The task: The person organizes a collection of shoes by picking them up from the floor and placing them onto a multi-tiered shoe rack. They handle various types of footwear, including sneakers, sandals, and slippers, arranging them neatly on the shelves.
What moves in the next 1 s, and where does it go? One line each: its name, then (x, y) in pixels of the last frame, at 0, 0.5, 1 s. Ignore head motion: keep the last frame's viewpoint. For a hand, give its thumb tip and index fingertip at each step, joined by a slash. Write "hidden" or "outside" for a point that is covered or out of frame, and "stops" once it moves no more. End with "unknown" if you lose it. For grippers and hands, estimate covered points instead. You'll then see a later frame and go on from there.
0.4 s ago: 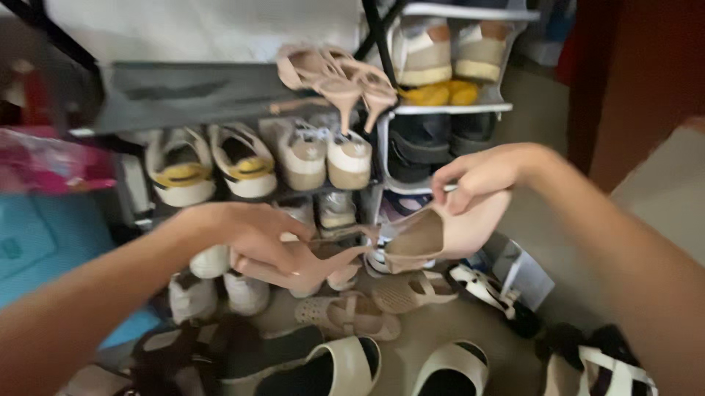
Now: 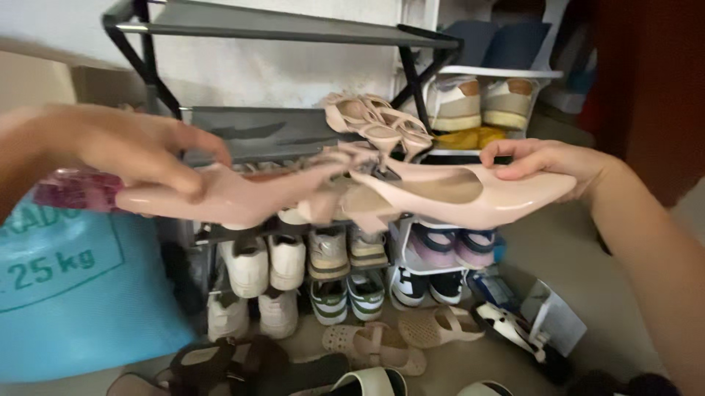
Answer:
pink slingback heel: (240, 195) (212, 174) (272, 150)
pink slingback heel: (460, 196) (447, 160) (486, 152)
left hand: (203, 207)/(227, 165) (150, 184)/(186, 150) (213, 134)/(235, 127)
right hand: (497, 174)/(486, 166) (493, 137)/(481, 129) (535, 130)/(525, 124)

